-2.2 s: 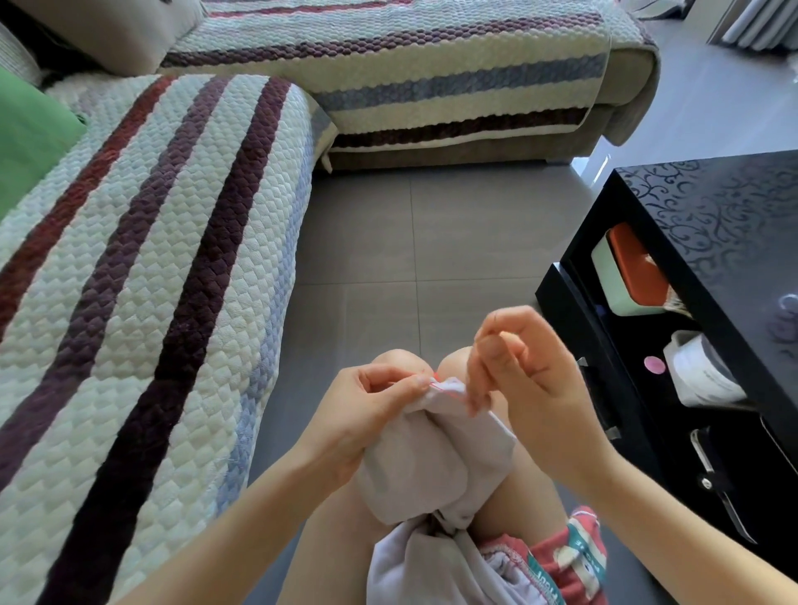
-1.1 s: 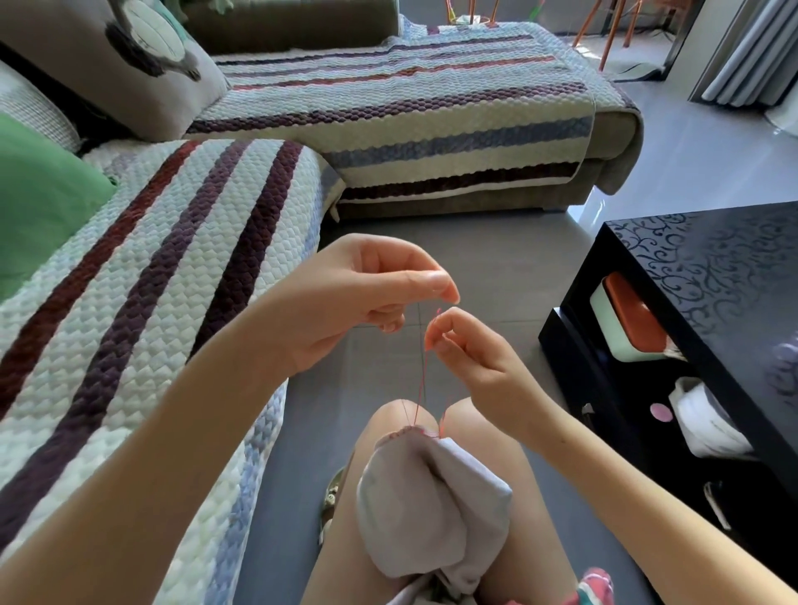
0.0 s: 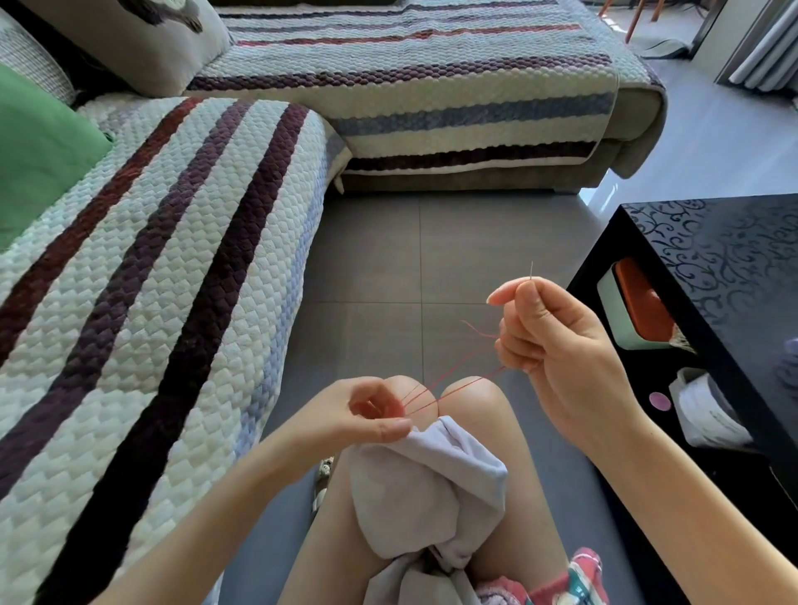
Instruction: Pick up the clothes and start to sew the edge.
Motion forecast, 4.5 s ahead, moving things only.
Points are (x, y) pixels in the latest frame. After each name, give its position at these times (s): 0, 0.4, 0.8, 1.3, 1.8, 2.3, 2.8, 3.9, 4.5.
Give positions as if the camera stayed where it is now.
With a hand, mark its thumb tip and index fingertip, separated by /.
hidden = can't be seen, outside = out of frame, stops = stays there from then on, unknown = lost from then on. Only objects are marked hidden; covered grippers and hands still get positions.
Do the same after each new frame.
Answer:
sewing needle with red thread: (531, 274) (541, 282) (600, 281) (497, 391) (494, 369) (542, 276) (500, 274) (435, 419) (435, 415)
left hand: (413, 427)/(405, 422) (399, 416)/(402, 427) (404, 402)/(408, 416) (411, 406)/(413, 416) (412, 410)/(418, 419) (420, 423)/(421, 427) (425, 431)/(423, 434) (420, 421)/(427, 426) (429, 418)/(437, 423)
right hand: (522, 283)/(490, 306) (539, 279)/(507, 290) (590, 288)/(585, 291) (484, 390)/(468, 371) (470, 371)/(464, 379) (513, 286)/(496, 305) (486, 273)/(478, 282) (446, 411)/(435, 415) (436, 415)/(433, 418)

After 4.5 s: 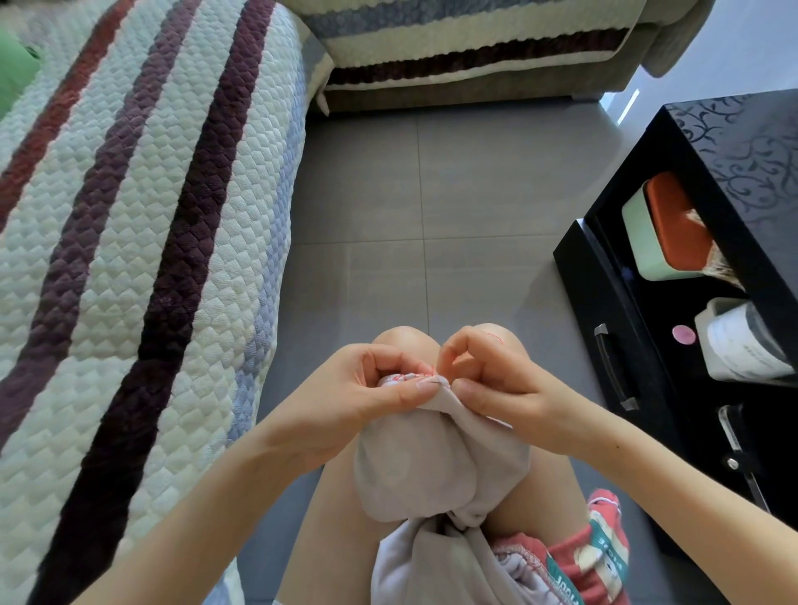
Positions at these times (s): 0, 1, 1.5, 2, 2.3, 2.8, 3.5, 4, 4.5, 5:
pale lilac garment with pink patterned part: (443, 489) (449, 510) (454, 513) (450, 504) (453, 507) (453, 515) (450, 505) (450, 505) (448, 511) (443, 503)
sewing needle with red thread: (446, 380) (444, 378) (447, 373) (438, 370) (453, 360) (617, 234) (454, 255) (510, 202) (599, 155) (676, 172)
left hand: (440, 388)/(450, 394) (441, 379)/(454, 380) (440, 380)/(455, 384) (446, 375)/(451, 373) (450, 358)/(458, 358) (413, 305)/(408, 307) (482, 197)/(488, 213) (452, 287)/(442, 287) (425, 391)/(417, 393) (418, 368)/(420, 377)
right hand: (447, 380)/(445, 384) (437, 383)/(436, 326) (520, 343)/(487, 317) (442, 356)/(440, 358) (471, 347)/(460, 357) (630, 220)/(608, 250) (458, 270)/(457, 287) (503, 203)/(494, 230) (580, 165)/(569, 189) (635, 187)/(657, 188)

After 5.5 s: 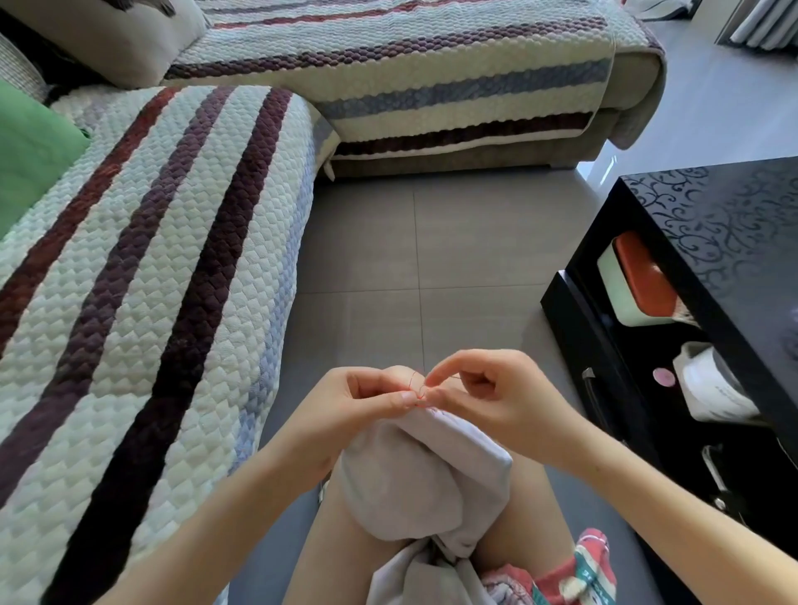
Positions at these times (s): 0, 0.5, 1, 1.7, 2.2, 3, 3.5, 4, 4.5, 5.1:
sewing needle with red thread: (428, 390) (476, 337) (512, 307) (581, 301) (446, 395) (569, 261) (538, 280) (492, 294) (426, 405) (429, 417)
left hand: (419, 402)/(430, 409) (421, 409)/(423, 411) (427, 414)/(420, 413) (407, 387)/(410, 396) (403, 387)/(405, 390) (417, 401)/(415, 408) (413, 404)/(413, 412) (416, 407)/(425, 413) (412, 424)/(421, 434) (415, 423)/(424, 429)
right hand: (423, 393)/(431, 395) (467, 341)/(479, 350) (504, 305)/(511, 316) (580, 293)/(584, 299) (443, 397)/(440, 406) (566, 255)/(567, 280) (534, 273)/(532, 289) (497, 304)/(489, 283) (445, 398)/(436, 409) (433, 411)/(430, 420)

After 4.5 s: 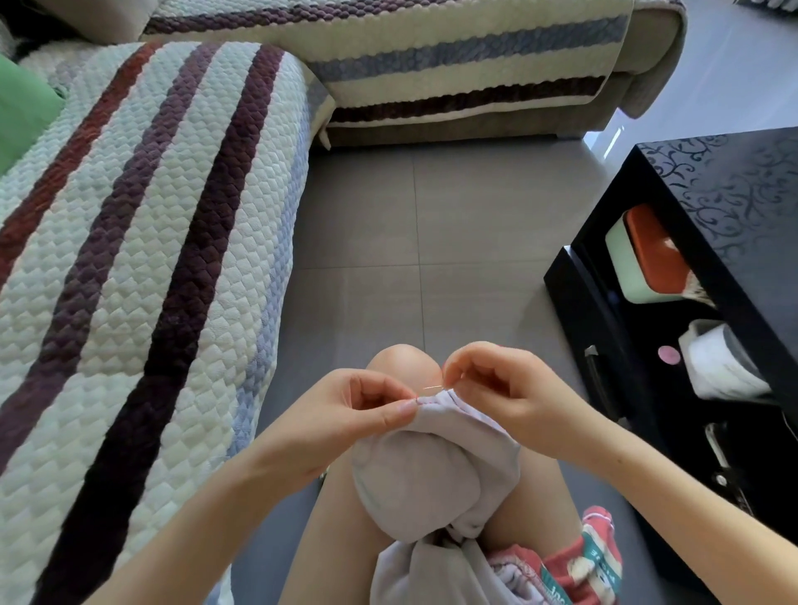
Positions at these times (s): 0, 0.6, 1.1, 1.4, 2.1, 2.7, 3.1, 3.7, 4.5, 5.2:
pale lilac garment with pink patterned part: (438, 501) (435, 492) (436, 490) (437, 492) (452, 509) (455, 530) (454, 540) (432, 522) (435, 515) (441, 518)
sewing needle with red thread: (435, 388) (438, 400) (437, 399) (438, 398) (445, 385) (518, 332) (623, 247) (426, 285) (497, 236) (575, 245)
left hand: (421, 408)/(430, 418) (424, 406)/(433, 413) (430, 403)/(443, 413) (433, 397)/(445, 409) (446, 380)/(451, 394) (439, 381)/(443, 391) (410, 338)/(398, 341) (422, 240)/(397, 254) (437, 405)/(426, 412) (429, 409)/(437, 415)
right hand: (455, 380)/(446, 392) (442, 393)/(439, 403) (439, 399)/(433, 405) (439, 402)/(434, 404) (453, 385)/(445, 372) (519, 339)/(509, 347) (628, 255)/(621, 280) (437, 288)/(431, 305) (489, 255)/(475, 278) (576, 239)/(578, 240)

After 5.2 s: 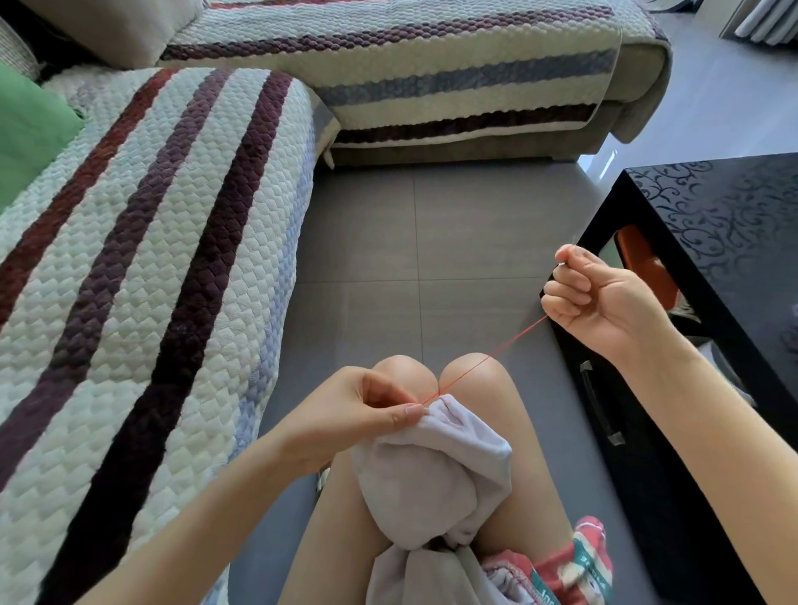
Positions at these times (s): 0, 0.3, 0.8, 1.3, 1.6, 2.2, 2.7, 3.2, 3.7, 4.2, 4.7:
sewing needle with red thread: (562, 262) (607, 238) (431, 404) (466, 296) (472, 263) (438, 403) (425, 420) (481, 334) (429, 420) stops
left hand: (426, 414)/(433, 420) (420, 418)/(420, 426) (423, 423)/(422, 425) (417, 433)/(391, 393) (417, 434)/(388, 393) (422, 437)/(396, 399) (422, 433)/(398, 397) (419, 430)/(398, 397) (413, 437)/(395, 401) (413, 431)/(396, 399) (428, 447)/(402, 403)
right hand: (563, 256)/(566, 257) (615, 235)/(598, 242) (424, 397)/(422, 404) (467, 290)/(465, 303) (475, 257)/(472, 272) (445, 394)/(446, 405) (429, 406)/(428, 421) (485, 340)/(478, 337) (437, 403)/(433, 416) (433, 412)/(429, 418) (428, 421)/(426, 428)

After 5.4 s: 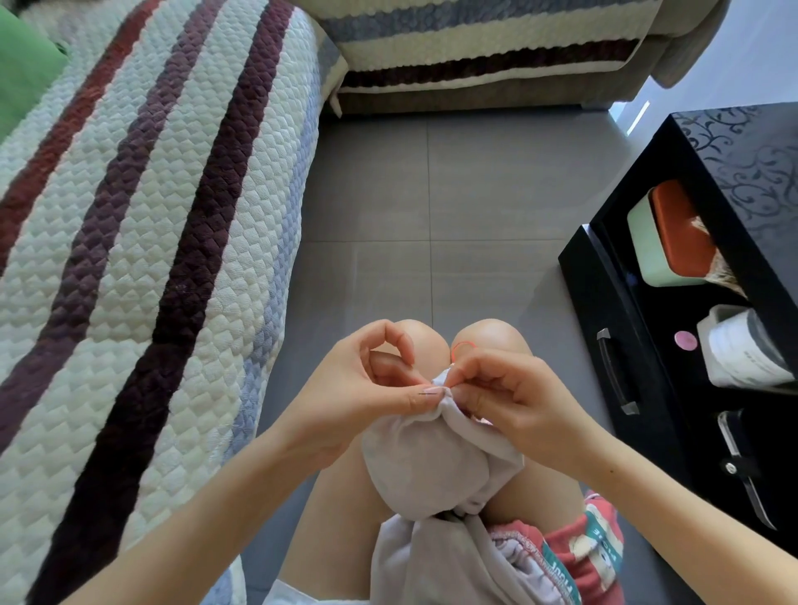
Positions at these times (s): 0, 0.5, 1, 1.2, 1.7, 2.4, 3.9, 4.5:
pale lilac garment with pink patterned part: (444, 486) (442, 496) stops
sewing needle with red thread: (448, 389) (441, 383) (517, 334) (567, 282) (443, 261) (456, 248) (444, 390) (481, 293)
left hand: (442, 400)/(412, 365) (453, 401)/(413, 366) (438, 369)/(423, 302) (417, 339)/(413, 277) (401, 211)/(450, 168) (405, 265)/(406, 256) (440, 402)/(436, 414) (437, 417)/(431, 412)
right hand: (443, 385)/(439, 389) (449, 371)/(440, 377) (536, 336)/(517, 344) (582, 277)/(564, 295) (457, 265)/(453, 281) (457, 235)/(448, 260) (438, 403)/(421, 380) (479, 281)/(474, 304)

